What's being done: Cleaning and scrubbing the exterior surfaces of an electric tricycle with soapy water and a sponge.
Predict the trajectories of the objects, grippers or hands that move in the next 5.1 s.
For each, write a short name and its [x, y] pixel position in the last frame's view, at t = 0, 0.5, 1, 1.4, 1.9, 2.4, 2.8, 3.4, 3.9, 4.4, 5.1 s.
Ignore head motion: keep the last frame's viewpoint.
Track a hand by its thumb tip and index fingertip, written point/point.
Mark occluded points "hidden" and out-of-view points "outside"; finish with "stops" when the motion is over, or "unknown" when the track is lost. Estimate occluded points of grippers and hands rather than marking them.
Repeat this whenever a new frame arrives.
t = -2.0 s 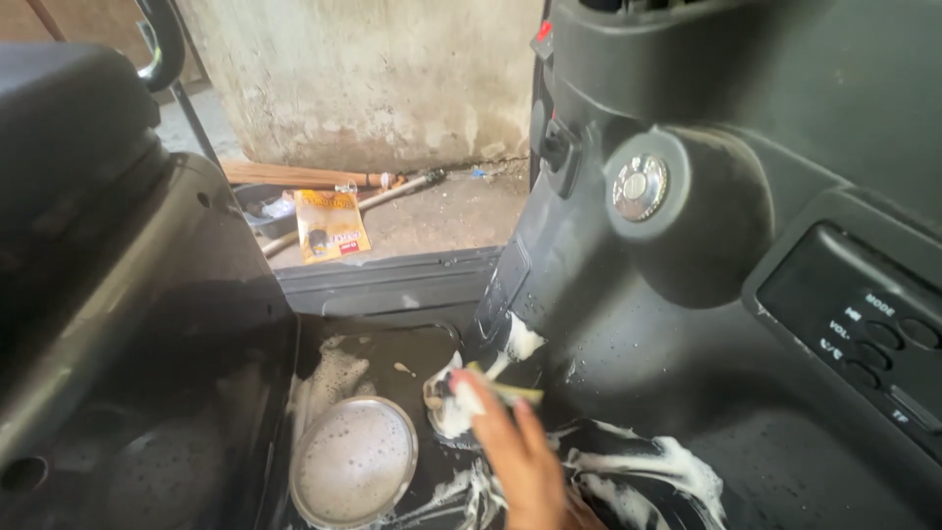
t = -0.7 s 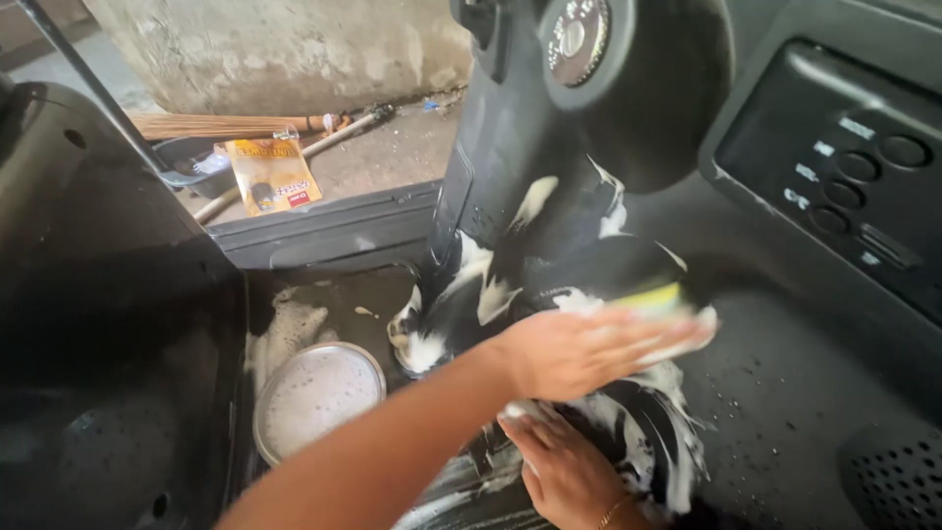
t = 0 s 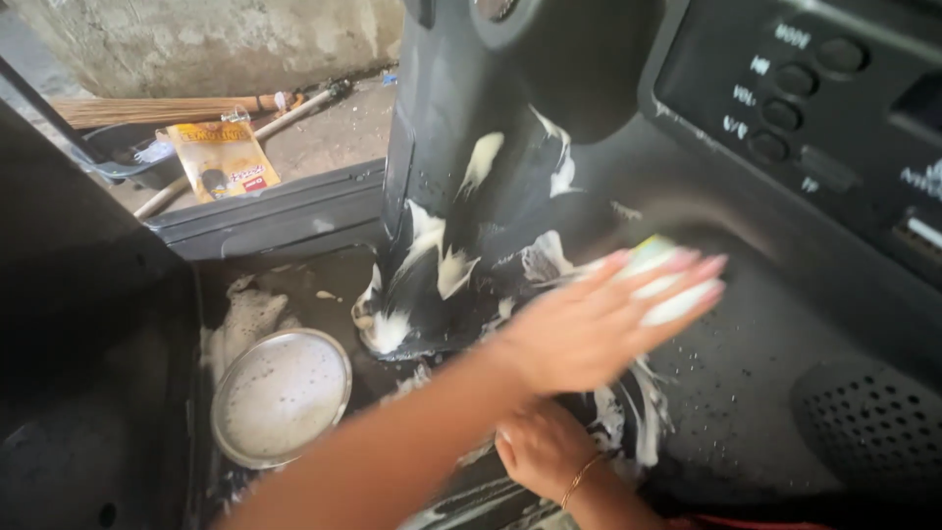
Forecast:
yellow and green sponge: [670, 277] [689, 320] [716, 300] [702, 406] [646, 446] [625, 435] [612, 442] [613, 455] [415, 439] [466, 416] [449, 432]
round shallow metal bowl: [281, 397] [281, 397] [281, 397] [281, 397] [281, 397] [281, 397] [281, 397] [281, 397] [281, 397] [273, 406] [462, 394]
left hand: [642, 339]/[715, 294] [789, 362]/[679, 291] [771, 371]/[746, 285] [706, 470]/[765, 415] [673, 463]/[640, 407] [636, 477]/[625, 413] [620, 462]/[617, 427] [573, 516]/[613, 466] [332, 511]/[331, 482] [249, 474]/[216, 453] [416, 463]/[385, 416]
right hand: [502, 434]/[477, 396] [510, 442]/[493, 397] [517, 491]/[506, 440] [516, 488]/[508, 442] [510, 489]/[501, 438] [513, 489]/[499, 439] [515, 484]/[500, 438] [508, 506]/[498, 459] [408, 474]/[409, 425] [492, 443]/[458, 420] [462, 429]/[415, 415]

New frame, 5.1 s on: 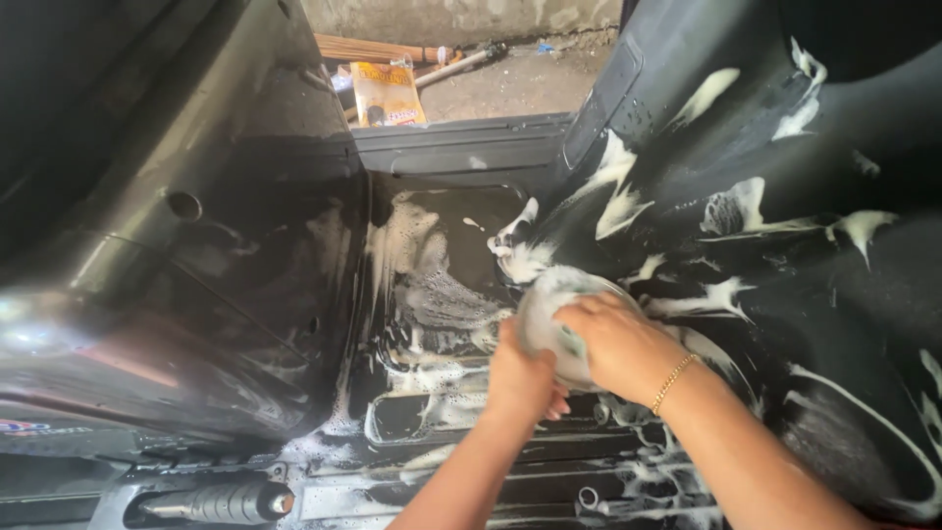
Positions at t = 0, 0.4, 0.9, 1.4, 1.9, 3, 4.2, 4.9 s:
yellow and green sponge: [578, 337] [586, 333] [489, 285] [499, 194] [424, 160] hidden hidden [254, 245]
round shallow metal bowl: [577, 327] [594, 333] [627, 347] stops
left hand: [543, 355]/[517, 316] [540, 341]/[526, 307] [432, 319]/[417, 281] [409, 303]/[397, 267] [400, 318]/[392, 277] [352, 197]/[367, 205] [328, 66]/[336, 71] [346, 250]/[320, 208]
right hand: [591, 338]/[552, 316] [595, 348]/[562, 310] [451, 316]/[461, 270] [466, 194]/[492, 166] [410, 173]/[404, 157] [389, 182]/[374, 190] [337, 29]/[332, 29] [313, 93]/[331, 68]

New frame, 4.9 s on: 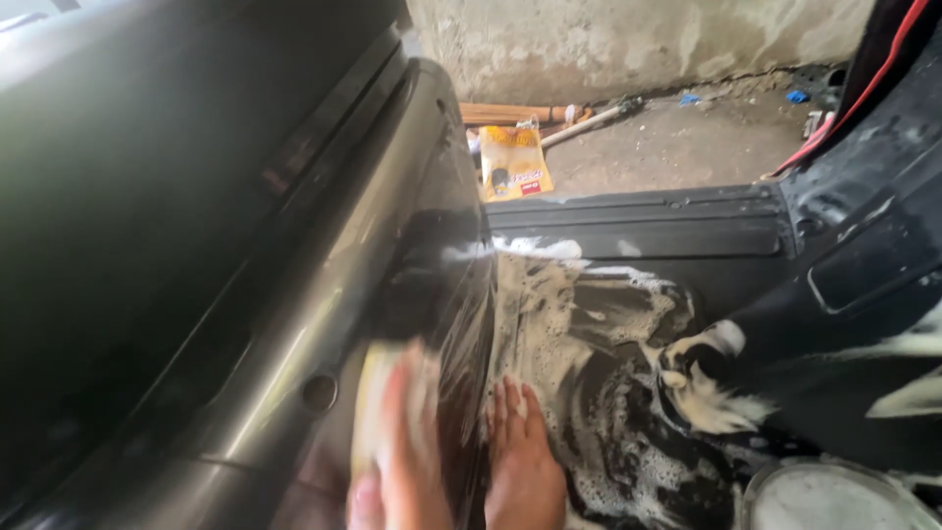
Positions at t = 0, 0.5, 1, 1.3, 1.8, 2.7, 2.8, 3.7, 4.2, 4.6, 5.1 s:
yellow and green sponge: [386, 405] [355, 420] [496, 383] [463, 447] [470, 511] [491, 418] [499, 428] [524, 365] [534, 340] [521, 353] [563, 423]
left hand: [481, 400]/[446, 341] [563, 461]/[530, 394] [557, 457]/[538, 407] outside outside/[516, 525] outside outside outside/[587, 489] outside/[588, 482] outside/[561, 480] outside/[531, 477]
right hand: [455, 232]/[466, 193] [439, 323]/[449, 261] [469, 407]/[499, 360] [449, 482]/[467, 403] [461, 510]/[475, 454] [479, 424]/[490, 371] [491, 417]/[494, 375] [519, 391]/[510, 327] [535, 363]/[534, 333] [529, 378]/[514, 363] [565, 482]/[556, 444]

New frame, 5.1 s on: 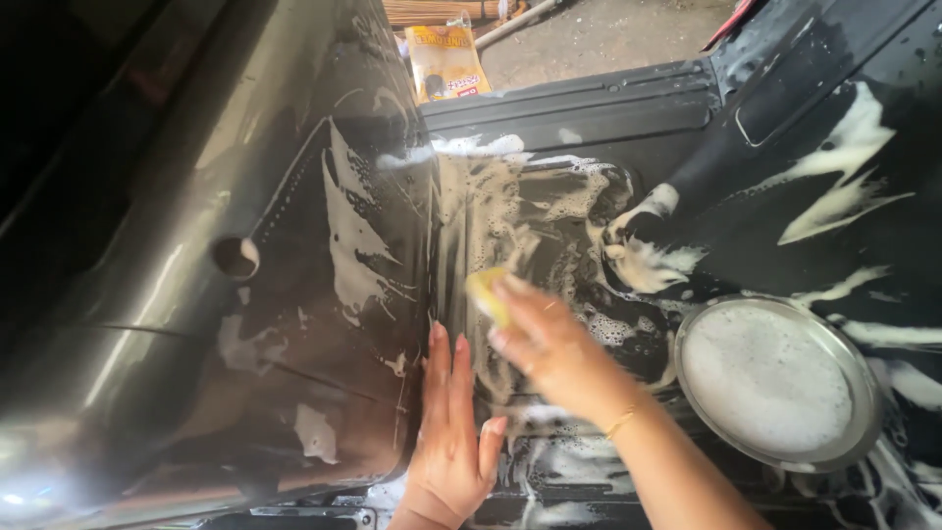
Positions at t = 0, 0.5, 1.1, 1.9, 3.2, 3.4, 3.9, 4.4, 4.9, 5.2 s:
yellow and green sponge: [493, 296] [451, 214] [450, 254] outside outside outside outside outside outside outside
left hand: [501, 417]/[460, 346] [508, 406]/[459, 338] [502, 399]/[458, 327] [503, 432]/[490, 372] [790, 516]/[742, 422] outside/[766, 431] [793, 493]/[780, 458] [791, 492]/[774, 454] [780, 487]/[763, 453] [783, 491]/[765, 458]
right hand: [495, 350]/[487, 317] [457, 224]/[450, 220] [446, 282]/[444, 254] outside outside outside outside outside outside outside

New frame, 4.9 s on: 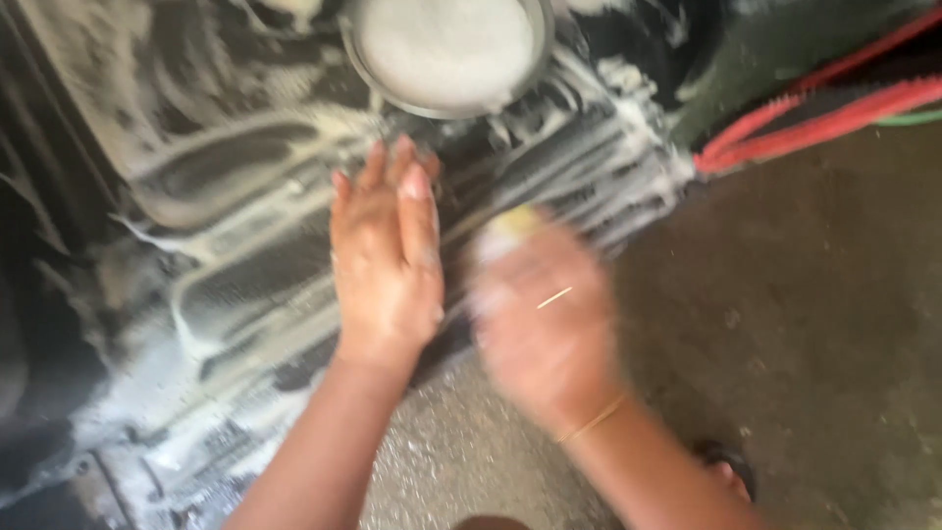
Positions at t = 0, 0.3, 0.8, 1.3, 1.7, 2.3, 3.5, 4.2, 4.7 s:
yellow and green sponge: [509, 238] [627, 187] [616, 248] [680, 226] [726, 200] [709, 267] [729, 182] [419, 441] [354, 504]
left hand: [410, 174]/[430, 160] [409, 176]/[435, 165] [445, 186]/[459, 166] [456, 187]/[467, 165] [458, 185]/[470, 159] [457, 188]/[466, 164] [475, 199]/[480, 167] [416, 234]/[466, 150] [466, 282]/[492, 150]
right hand: [500, 286]/[499, 275] [589, 230]/[593, 193] [579, 272]/[644, 229] [620, 254]/[686, 220] [706, 211]/[703, 184] [720, 272]/[763, 234] [748, 181]/[790, 149] [468, 434]/[431, 421] outside

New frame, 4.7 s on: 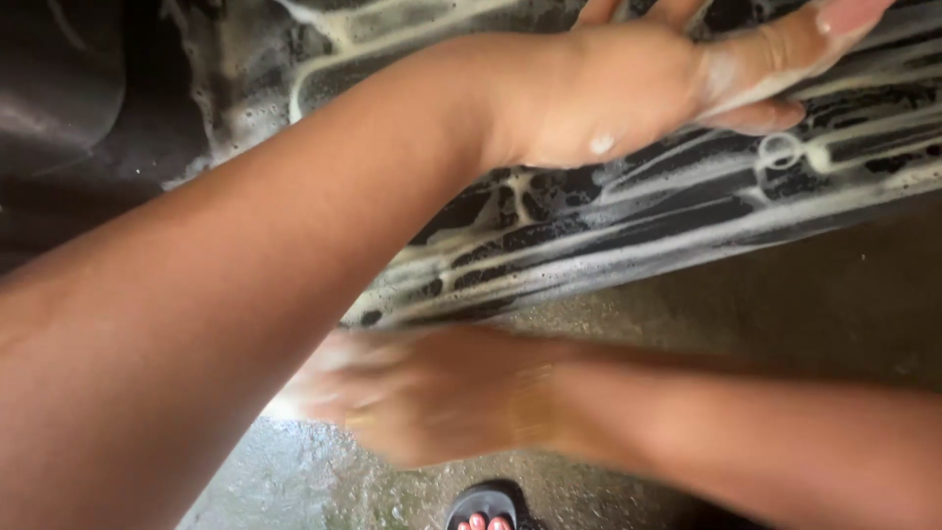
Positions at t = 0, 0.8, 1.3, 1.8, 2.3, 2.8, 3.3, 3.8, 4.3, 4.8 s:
yellow and green sponge: [456, 332] [290, 373] [307, 343] [252, 373] [311, 331] [497, 282] [736, 199] [873, 147] outside [665, 155]
left hand: [846, 39]/outside [281, 389]/[319, 388] [315, 367]/[342, 348] [467, 23]/[490, 55] outside/[530, 20] outside outside/[559, 36] [913, 40]/[771, 140] outside/[859, 17] outside/[842, 30]
right hand: [375, 416]/[368, 406] [395, 384]/[329, 330] [401, 386]/[309, 380] [318, 406]/[260, 404] [374, 364]/[357, 333] [543, 322]/[510, 315] [756, 235]/[724, 215] [793, 206]/[762, 170] outside [653, 205]/[655, 159]

